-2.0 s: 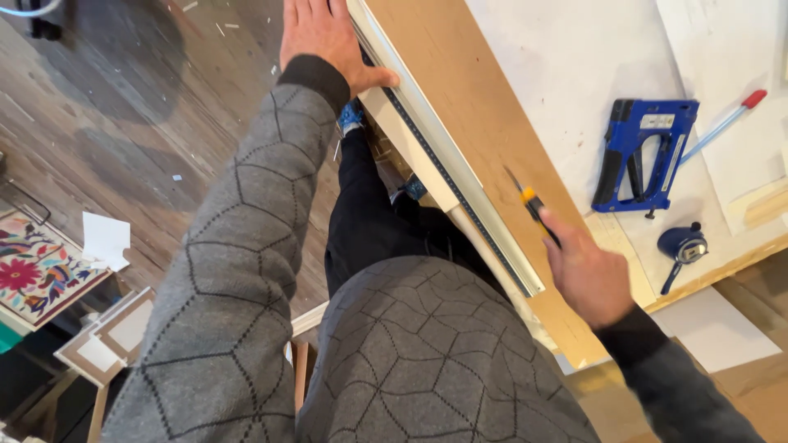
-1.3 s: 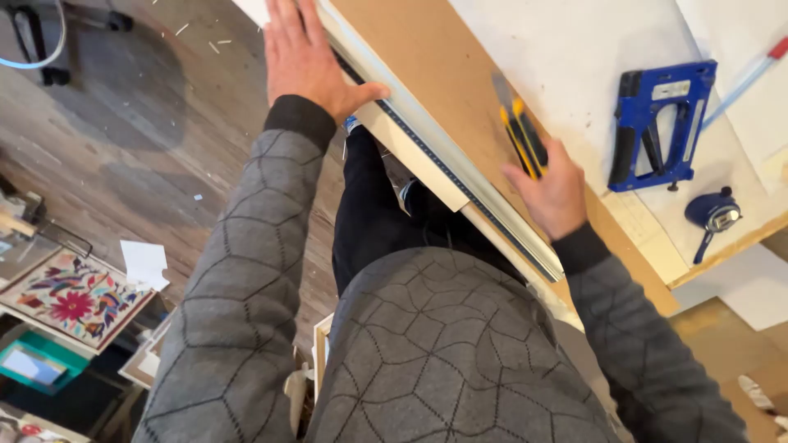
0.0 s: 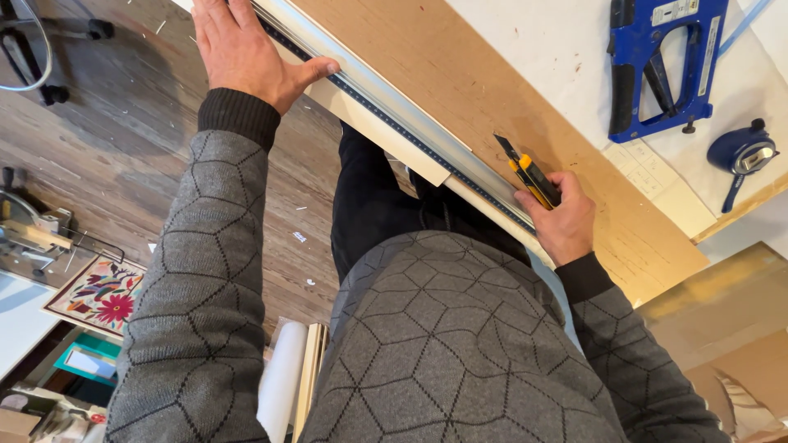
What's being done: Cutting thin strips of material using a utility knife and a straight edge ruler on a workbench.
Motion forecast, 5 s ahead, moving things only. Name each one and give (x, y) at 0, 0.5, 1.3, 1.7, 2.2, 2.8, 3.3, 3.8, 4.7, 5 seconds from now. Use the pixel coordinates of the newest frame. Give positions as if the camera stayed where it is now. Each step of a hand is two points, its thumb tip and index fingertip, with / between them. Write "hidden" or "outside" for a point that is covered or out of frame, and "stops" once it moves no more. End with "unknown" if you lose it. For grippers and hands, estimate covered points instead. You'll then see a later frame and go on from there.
yellow and black utility knife: (531, 176) (531, 175) (529, 174) (531, 174) (487, 103) outside outside outside (393, 104) (437, 142)
right hand: (518, 192)/(545, 186) (520, 192)/(545, 185) (519, 190)/(545, 183) (520, 189)/(546, 183) (475, 132)/(498, 111) outside outside outside (416, 141)/(399, 102) (457, 176)/(442, 141)

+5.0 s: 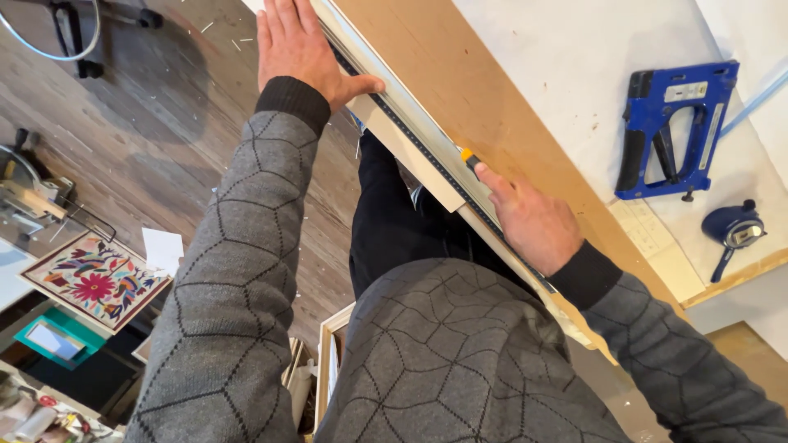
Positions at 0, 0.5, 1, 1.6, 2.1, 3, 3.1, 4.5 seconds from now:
yellow and black utility knife: (478, 167) (520, 213) (543, 240) (606, 245) hidden hidden hidden (655, 193)
thin white strip: hidden hidden hidden (496, 74) (443, 30) (430, 50) (440, 52) outside
left hand: (382, 81)/outside (382, 81)/outside (380, 79)/outside (379, 77)/outside (378, 77)/outside (382, 55)/outside (386, 29)/outside outside
right hand: (492, 202)/(482, 167) (527, 241)/(515, 208) (541, 264)/(531, 231) (583, 265)/(608, 231) (569, 170)/(586, 156) (575, 154)/(578, 152) (580, 153)/(585, 151) (590, 186)/(599, 189)

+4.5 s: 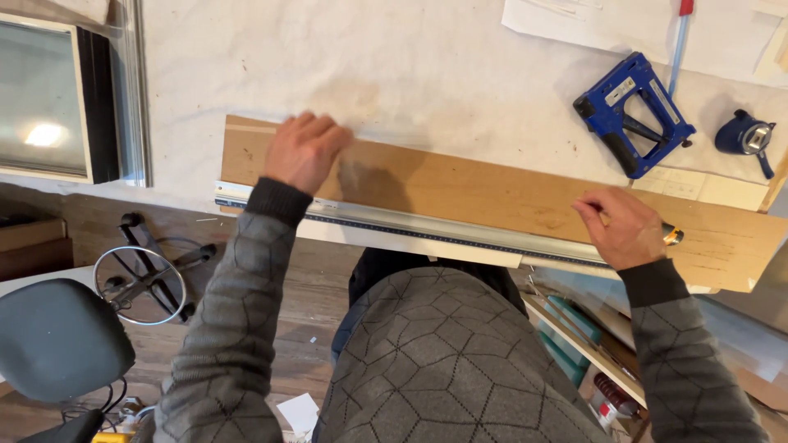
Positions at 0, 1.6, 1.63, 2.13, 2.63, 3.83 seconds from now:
long metal straight edge ruler: (419, 226) (419, 226) (419, 226) (419, 226) (419, 226) (414, 211)
white rectangular mat board: (376, 239) (340, 226) (340, 225) (346, 218) (344, 227) (364, 233)
thin white strip: (357, 140) (372, 98) (372, 98) (372, 98) (372, 98) hidden
left hand: (343, 140)/(343, 141) (372, 243)/(364, 246) (372, 243)/(364, 245) (374, 242)/(366, 246) (359, 248)/(351, 247) (315, 262)/(304, 242)

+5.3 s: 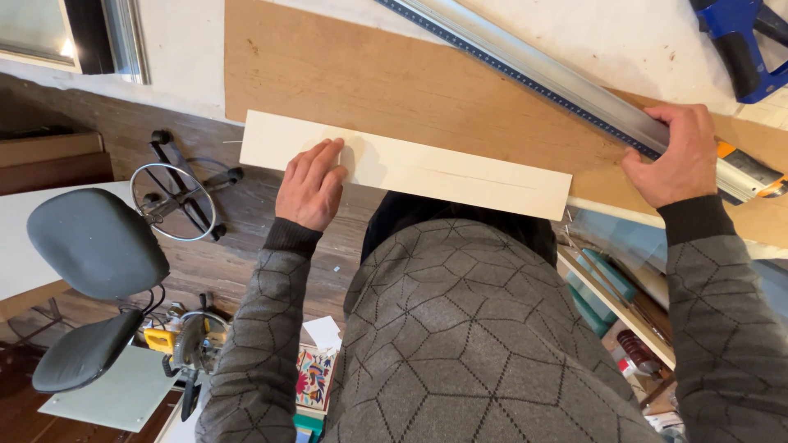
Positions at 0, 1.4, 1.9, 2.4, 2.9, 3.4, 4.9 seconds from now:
long metal straight edge ruler: (542, 71) (536, 72) (531, 67) (404, 117) (428, 149) (433, 147) (408, 144)
white rectangular mat board: (404, 166) (401, 153) (398, 156) (384, 161) (393, 176) stops
left hand: (338, 175)/(342, 170) (339, 160)/(349, 146) (337, 163)/(346, 135) (341, 171)/(340, 144) (330, 176)/(309, 132) (256, 139)/(243, 113) (222, 151)/(218, 128)
right hand: (635, 151)/(655, 128) (541, 210)/(564, 165) (615, 152)/(636, 121) (576, 195)/(583, 160) (565, 207)/(562, 174) (602, 210)/(621, 187) (591, 200)/(609, 172)

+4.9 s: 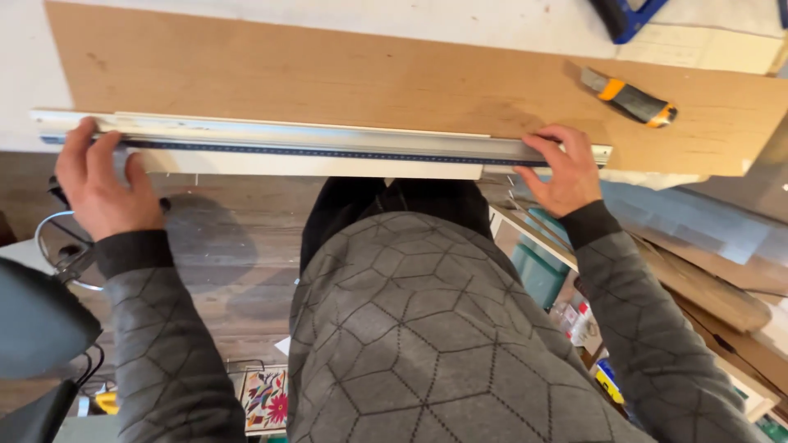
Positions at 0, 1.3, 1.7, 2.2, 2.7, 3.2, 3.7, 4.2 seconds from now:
long metal straight edge ruler: (332, 140) (335, 141) (368, 143) stops
left hand: (132, 175)/(120, 151) (146, 166)/(136, 138) (166, 154)/(152, 124) (145, 157)/(144, 127) (152, 156)/(129, 112) (150, 156)/(129, 112) (149, 156)/(134, 116) (144, 156)/(134, 116)
right hand: (519, 169)/(529, 139) (516, 171)/(512, 148) (528, 182)/(529, 166) stops

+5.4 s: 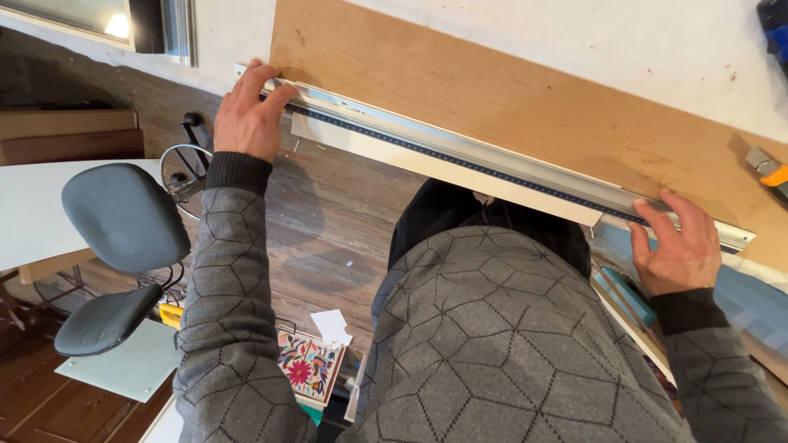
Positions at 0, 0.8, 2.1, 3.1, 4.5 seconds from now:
yellow and black utility knife: (774, 176) (774, 176) (774, 176) (447, 67) (394, 75)
long metal straight edge ruler: (478, 148) (452, 143) (528, 131) stops
left hand: (274, 103)/(290, 93) (424, 147)/(403, 118) (529, 144)/(438, 118) (542, 141)/(436, 110) (540, 137)/(435, 109)
right hand: (634, 225)/(642, 211) (643, 220)/(643, 193) (734, 202)/(732, 170) (474, 89)/(449, 58) (409, 88)/(393, 70)

